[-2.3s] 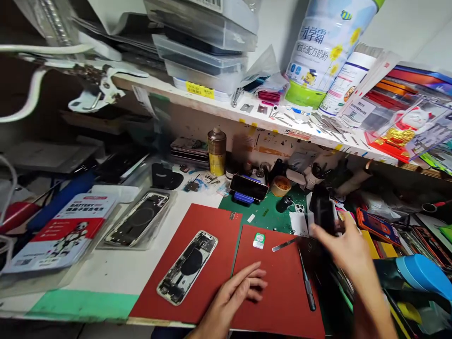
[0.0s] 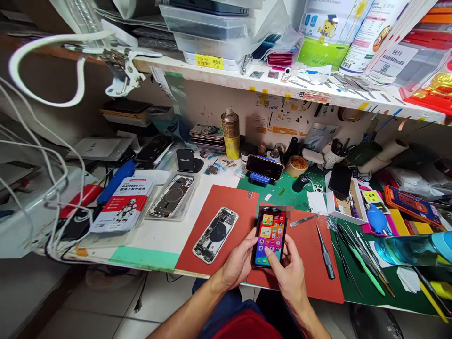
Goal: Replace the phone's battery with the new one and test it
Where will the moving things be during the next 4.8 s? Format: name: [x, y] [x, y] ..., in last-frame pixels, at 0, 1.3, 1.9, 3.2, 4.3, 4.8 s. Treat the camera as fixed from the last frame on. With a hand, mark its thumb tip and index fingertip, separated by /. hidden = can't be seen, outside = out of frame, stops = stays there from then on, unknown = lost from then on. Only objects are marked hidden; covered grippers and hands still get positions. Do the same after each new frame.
left hand: [258, 236]/[269, 224] [260, 243]/[269, 225] [259, 243]/[268, 225] [257, 242]/[268, 224] [259, 265]/[268, 226] [258, 261]/[268, 225]
right hand: [269, 250]/[275, 233] [276, 261]/[278, 233] [275, 253]/[274, 234] [269, 262]/[279, 235] [274, 256]/[278, 231] [270, 254]/[276, 233]

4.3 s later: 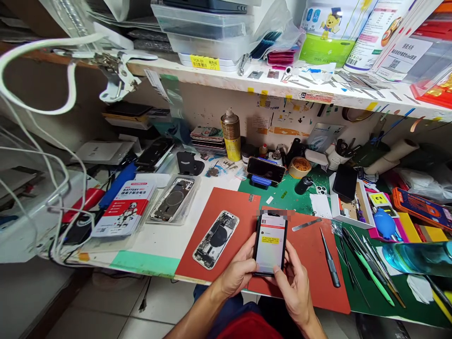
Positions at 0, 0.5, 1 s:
left hand: [260, 272]/[270, 232] [259, 269]/[270, 230] [268, 261]/[270, 231]

